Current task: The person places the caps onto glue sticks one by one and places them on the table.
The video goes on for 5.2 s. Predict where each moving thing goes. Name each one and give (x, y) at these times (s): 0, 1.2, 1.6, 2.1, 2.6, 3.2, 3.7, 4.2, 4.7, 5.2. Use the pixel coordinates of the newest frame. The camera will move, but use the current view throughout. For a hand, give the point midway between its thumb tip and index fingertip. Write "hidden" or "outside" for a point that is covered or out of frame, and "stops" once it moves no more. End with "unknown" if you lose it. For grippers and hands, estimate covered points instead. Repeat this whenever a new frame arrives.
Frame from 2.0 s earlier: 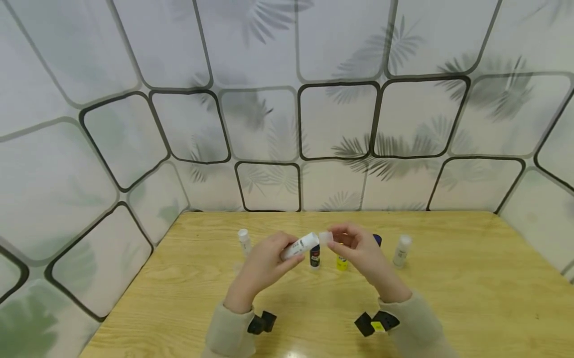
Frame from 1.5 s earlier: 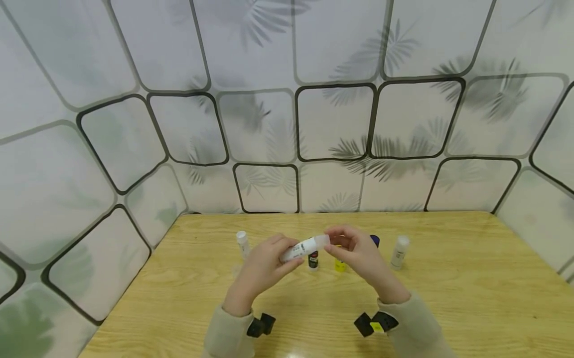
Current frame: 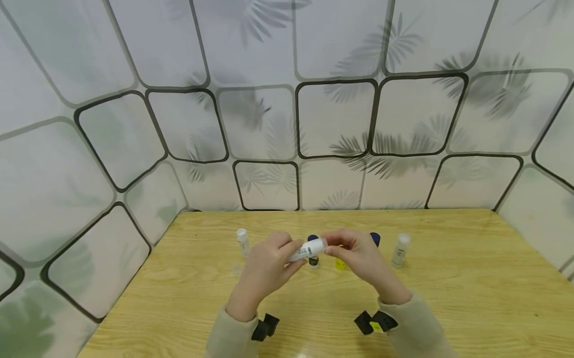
white glue stick: (305, 251) (316, 259) (307, 249) (293, 244) (288, 247) (286, 253) stops
translucent glue stick cap: (319, 246) (321, 243) (312, 236) (292, 235) (287, 239) (286, 244) stops
left hand: (305, 254) (321, 264) (310, 252) (295, 246) (291, 248) (287, 255) (287, 256) (286, 256) (279, 250) (266, 238)

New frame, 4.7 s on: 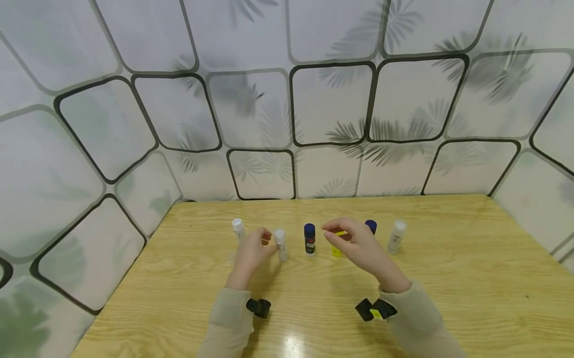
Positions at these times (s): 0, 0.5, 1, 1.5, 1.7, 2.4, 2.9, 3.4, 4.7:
white glue stick: (239, 231) (239, 231) (239, 231) (239, 231) (239, 231) (239, 233) (239, 234) (236, 220) (189, 221)
left hand: (275, 241) (262, 229) (248, 221) (239, 219) (237, 221) (240, 227) (240, 228) (239, 214) (210, 219)
right hand: (322, 230) (322, 231) (321, 232) (319, 233) (319, 234) (317, 236) (317, 237) (317, 238) (297, 244)

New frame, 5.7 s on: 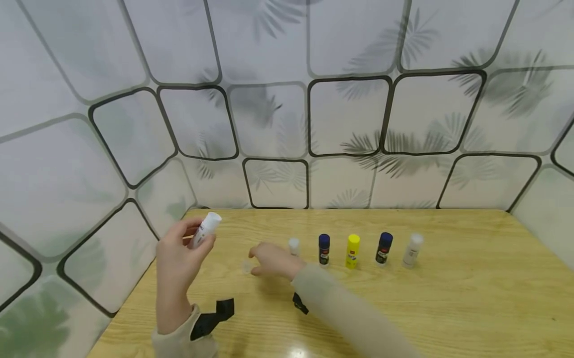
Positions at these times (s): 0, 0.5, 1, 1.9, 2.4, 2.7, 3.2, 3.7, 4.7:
white glue stick: (205, 231) (201, 231) (206, 230) (281, 237) (304, 235) (310, 242) (320, 241) (321, 242) (324, 246)
translucent glue stick cap: (247, 266) (242, 269) (248, 270) (333, 255) (355, 237) (350, 233) (342, 231) (341, 233) (337, 240)
left hand: (209, 228) (206, 228) (211, 227) (285, 237) (309, 237) (314, 243) (323, 243) (326, 243) (329, 246)
right hand: (250, 264) (243, 271) (248, 270) (326, 257) (350, 234) (350, 228) (343, 230) (344, 233) (339, 237)

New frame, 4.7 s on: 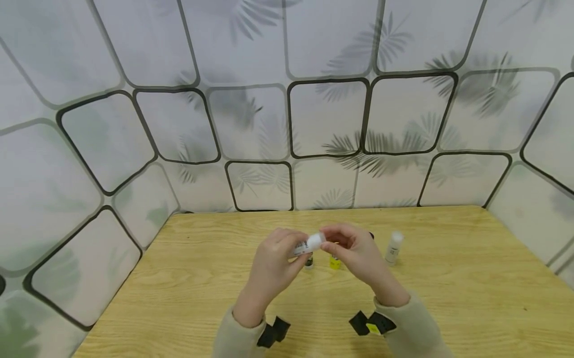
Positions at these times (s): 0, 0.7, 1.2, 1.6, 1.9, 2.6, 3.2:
white glue stick: (305, 247) (305, 251) (262, 233) (245, 237) (244, 247) (247, 256) (250, 258)
translucent glue stick cap: (317, 241) (313, 242) (263, 222) (245, 227) (243, 237) (243, 246) (246, 248)
left hand: (309, 247) (310, 249) (265, 231) (247, 235) (245, 243) (245, 252) (248, 256)

